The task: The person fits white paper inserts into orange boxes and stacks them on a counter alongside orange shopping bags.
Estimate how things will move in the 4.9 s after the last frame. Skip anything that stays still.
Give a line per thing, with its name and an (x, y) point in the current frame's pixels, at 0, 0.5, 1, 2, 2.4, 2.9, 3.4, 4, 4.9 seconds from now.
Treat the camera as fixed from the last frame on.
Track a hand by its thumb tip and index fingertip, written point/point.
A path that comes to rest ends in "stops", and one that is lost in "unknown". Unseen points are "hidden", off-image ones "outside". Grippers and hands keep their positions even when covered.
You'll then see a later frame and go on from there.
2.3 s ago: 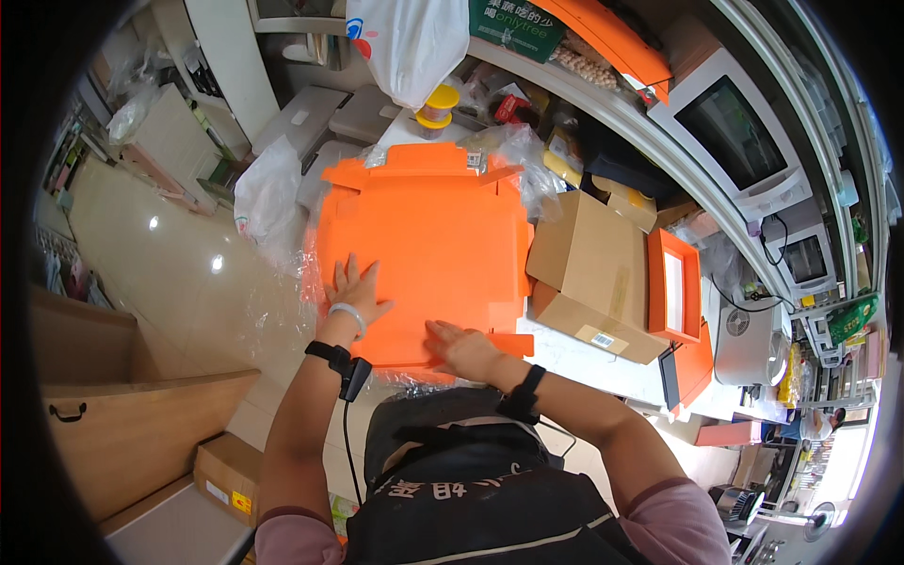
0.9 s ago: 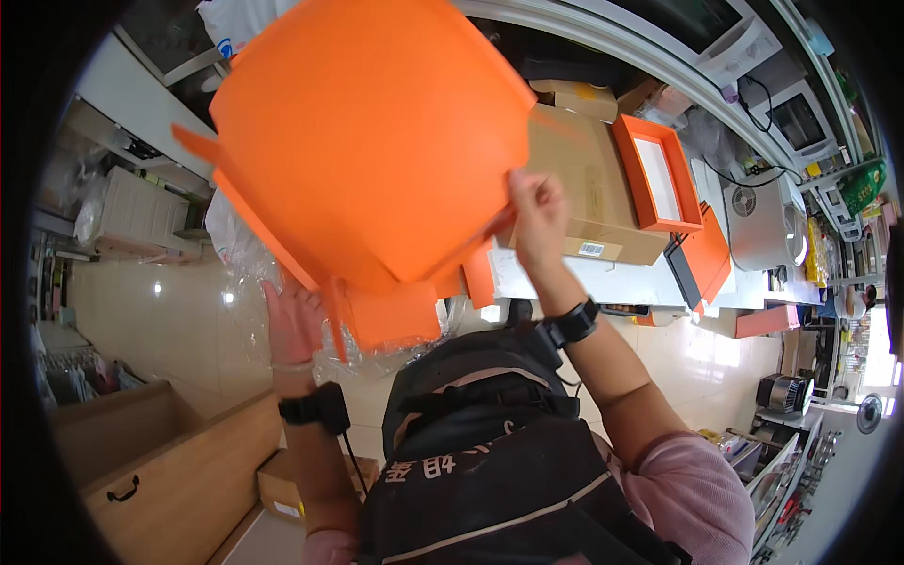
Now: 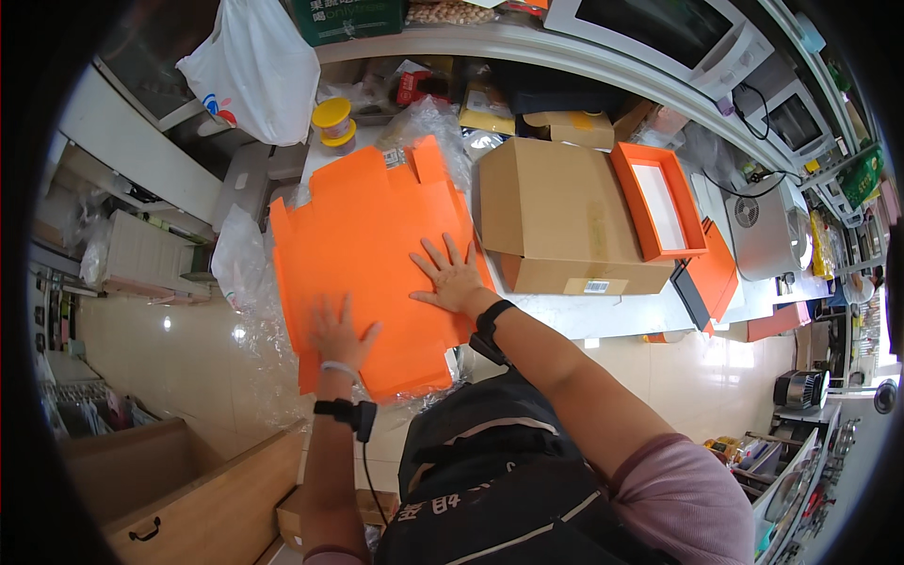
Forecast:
orange box with white interior: (658, 202) (670, 206) (616, 207) (613, 296) (612, 300) (607, 306) (597, 293) (597, 291) (599, 262)
left hand: (374, 329)/(343, 296) (389, 319)/(354, 286) (524, 203)/(493, 179) (554, 293)/(525, 253) (543, 286)/(522, 252) (517, 299)/(503, 288) (563, 264)/(551, 248) (561, 245)/(557, 243) (537, 204)/(521, 171)
right hand: (414, 298)/(416, 254) (647, 228)/(658, 219) (620, 284)/(618, 271) (559, 269)/(554, 257) (557, 269)/(557, 264) (607, 255)/(602, 232) (632, 248)/(629, 237) (633, 250)/(627, 228) (606, 196)/(590, 175)

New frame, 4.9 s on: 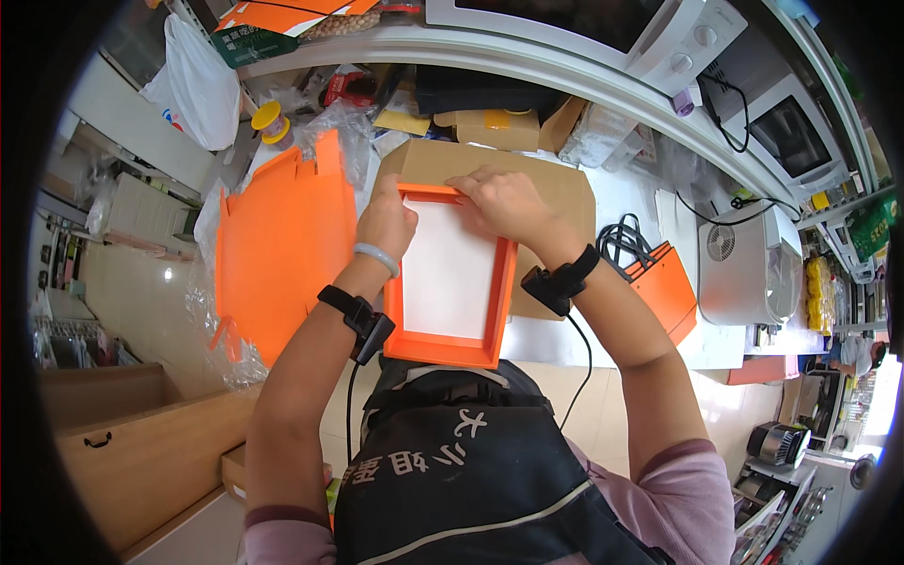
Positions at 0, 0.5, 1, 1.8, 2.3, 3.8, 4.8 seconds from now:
orange box with white interior: (449, 275) (426, 290) (436, 293) (415, 296) (412, 295) (401, 292) (407, 283)
left hand: (404, 208)/(390, 175) (388, 228)/(377, 210) (405, 233)/(400, 213) (425, 223)/(429, 214) (441, 231)/(453, 202) (387, 201)/(392, 200) (376, 222)/(386, 203)
right hand: (474, 203)/(457, 179) (470, 239)/(501, 206) (483, 231)/(512, 215) (461, 234)/(470, 234) (459, 235)/(468, 233) (427, 221)/(436, 214) (418, 218)/(427, 207)

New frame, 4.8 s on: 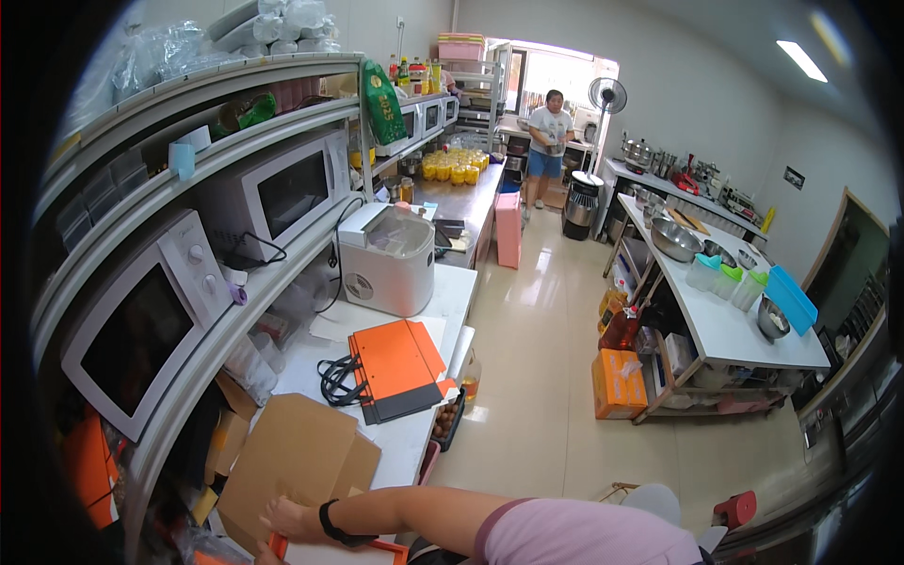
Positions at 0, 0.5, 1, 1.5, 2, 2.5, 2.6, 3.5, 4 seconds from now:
orange box with white interior: (339, 555) (351, 558) (364, 562) (357, 555) (353, 547) (328, 544) (328, 545) (345, 520) (345, 529)
left hand: (281, 557)/(267, 544) (282, 545)/(272, 535) (298, 528)/(285, 524) (302, 532)/(300, 531) (301, 532)/(301, 531) (264, 530)/(260, 538) (238, 533)/(228, 538) (346, 557)/(329, 554) (286, 514)/(286, 511)
right hand: (284, 526)/(277, 517) (303, 534)/(295, 526) (302, 527)/(301, 524) (309, 517)/(298, 511) (316, 499)/(321, 493) (322, 511)/(318, 491) (319, 516)/(325, 503) (305, 472)/(302, 470) (310, 485)/(298, 485)

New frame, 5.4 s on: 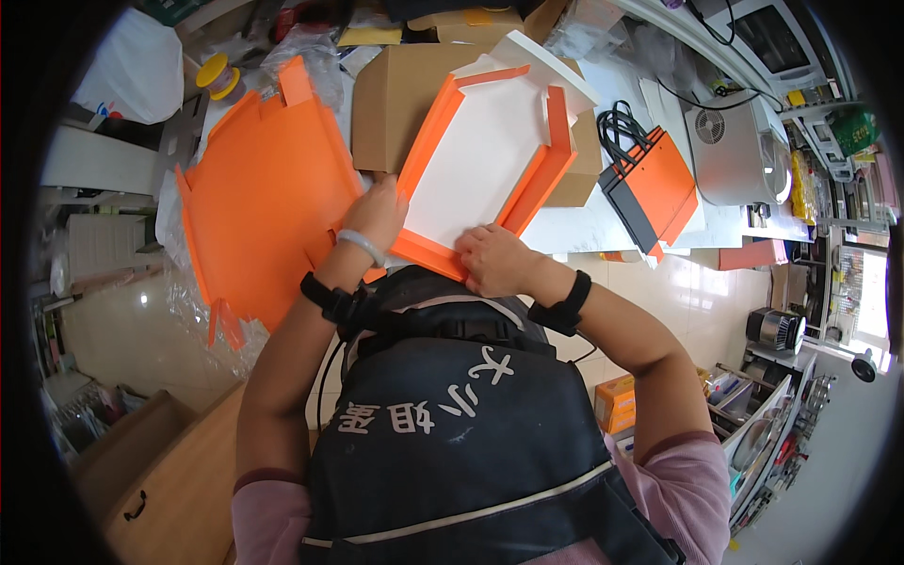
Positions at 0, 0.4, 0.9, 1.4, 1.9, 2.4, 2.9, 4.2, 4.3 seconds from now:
orange box with white interior: (477, 162) (480, 162) (474, 157) (468, 175) (477, 179) (501, 184) (507, 193) (497, 177) (498, 175)
left hand: (403, 194)/(392, 192) (413, 196)/(391, 167) (403, 203)/(391, 182) (397, 218)/(392, 195) (404, 231)/(401, 216) (411, 227)/(411, 198) (417, 232)/(416, 203) (414, 218)/(404, 215) (413, 218)/(403, 215)
right hand: (473, 273)/(472, 260) (480, 288)/(469, 252) (469, 268)/(469, 240) (459, 258)/(463, 255) (472, 279)/(466, 275) (484, 289)/(478, 282) (503, 296)/(496, 289) (473, 276)/(493, 279) (474, 276)/(493, 279)

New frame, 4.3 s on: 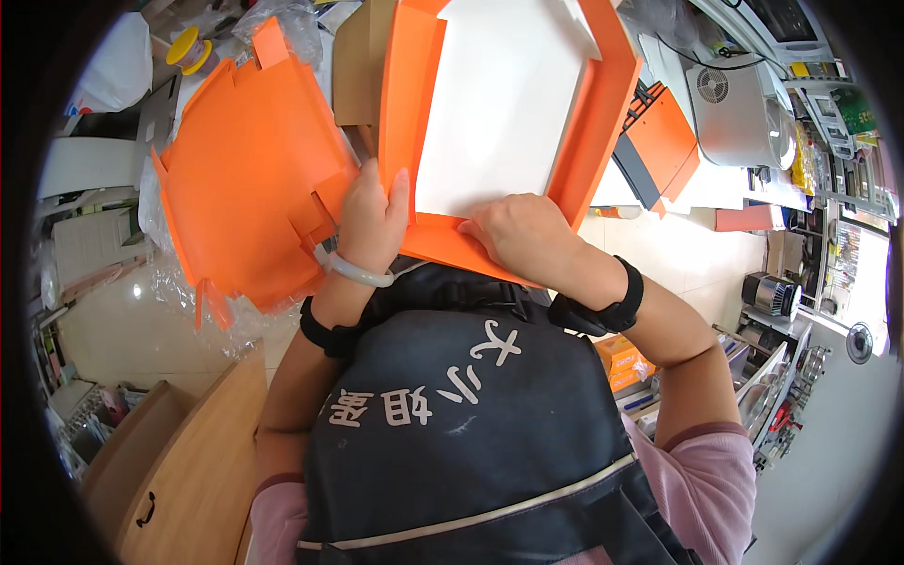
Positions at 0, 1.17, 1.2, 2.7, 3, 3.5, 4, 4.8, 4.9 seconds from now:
orange box with white interior: (497, 121) (425, 102) (424, 100) (348, 78) (297, 162) (225, 187) (253, 182) (248, 185) (240, 195)
left hand: (404, 170)/(393, 169) (397, 147)/(377, 119) (405, 156)/(391, 126) (245, 236)/(269, 195) (181, 218)/(203, 191) (142, 287)/(152, 251) (208, 238)/(188, 224) (210, 235)/(189, 239) (204, 244)/(193, 245)
right hand: (473, 231)/(494, 234) (482, 177)/(471, 167) (481, 174)/(471, 166) (530, 120)/(520, 90) (471, 47)/(472, 34) (318, 15)/outside (326, 133)/(315, 89) (294, 159)/(334, 93) (293, 165)/(330, 98)

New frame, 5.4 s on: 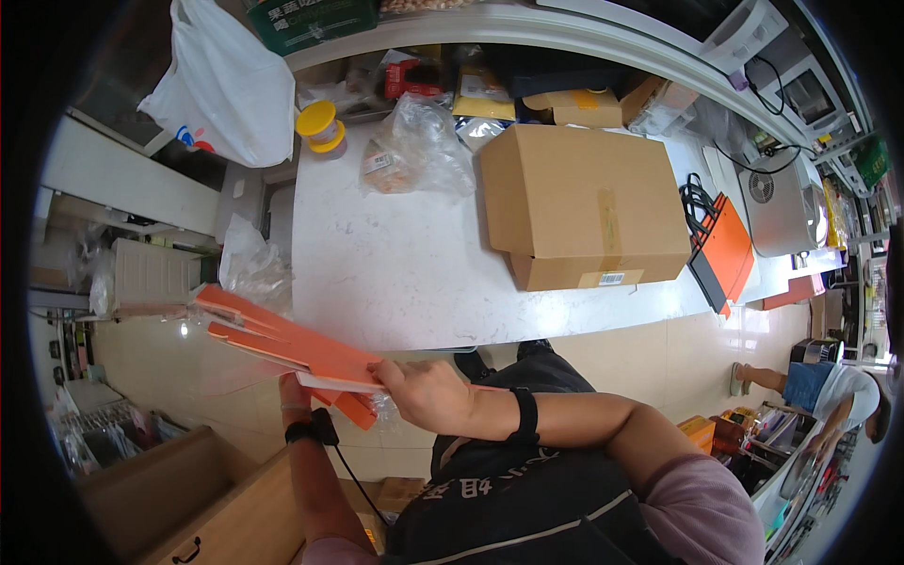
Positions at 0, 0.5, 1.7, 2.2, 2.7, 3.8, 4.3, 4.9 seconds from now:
stack of flat orange box sheets: (304, 360) (391, 268) (383, 280) (350, 282) (413, 257) (446, 348) (338, 260) (394, 265)
orange box with white interior: (297, 339) (395, 262) (383, 272) (352, 274) (407, 251) (446, 348) (335, 254) (359, 202)
bunch of orange shopping bags: (723, 253) (723, 253) (756, 266) (490, 213) (412, 278) stops
bunch of orange shopping bags: outside outside outside outside outside (405, 265) (450, 272) (418, 290)
left hand: (295, 361)/(295, 352) (304, 300)/(295, 290) (310, 311)/(299, 307) (303, 307)/(304, 305) (342, 306)/(313, 300) (342, 300)/(327, 294) (335, 300)/(321, 298) (310, 300)/(317, 295)
right hand: (389, 383)/(380, 368) (474, 239)/(483, 210) (764, 315)/(761, 312) (591, 306)/(598, 283) (517, 146)/(518, 131) (517, 278)/(513, 257) (566, 243)/(573, 236) (453, 254)/(489, 213)

